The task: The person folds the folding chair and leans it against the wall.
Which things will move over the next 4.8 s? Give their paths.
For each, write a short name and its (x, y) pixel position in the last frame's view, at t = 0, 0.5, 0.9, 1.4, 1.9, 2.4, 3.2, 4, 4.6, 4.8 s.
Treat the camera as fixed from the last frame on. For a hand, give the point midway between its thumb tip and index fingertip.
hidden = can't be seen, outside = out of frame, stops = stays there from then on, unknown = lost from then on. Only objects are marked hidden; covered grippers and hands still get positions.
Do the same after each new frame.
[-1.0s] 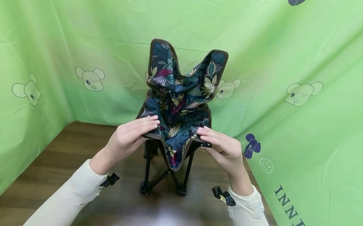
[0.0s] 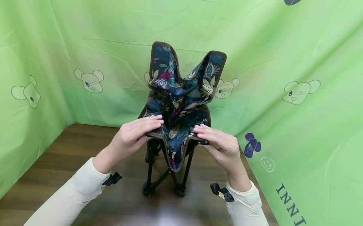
left hand: (167, 129) (168, 127) (168, 125) (169, 123) (171, 122) (171, 121) (174, 118) (171, 121) (155, 118) (150, 121)
right hand: (208, 139) (204, 137) (201, 134) (199, 131) (196, 129) (193, 127) (190, 125) (195, 126) (205, 125) (211, 125)

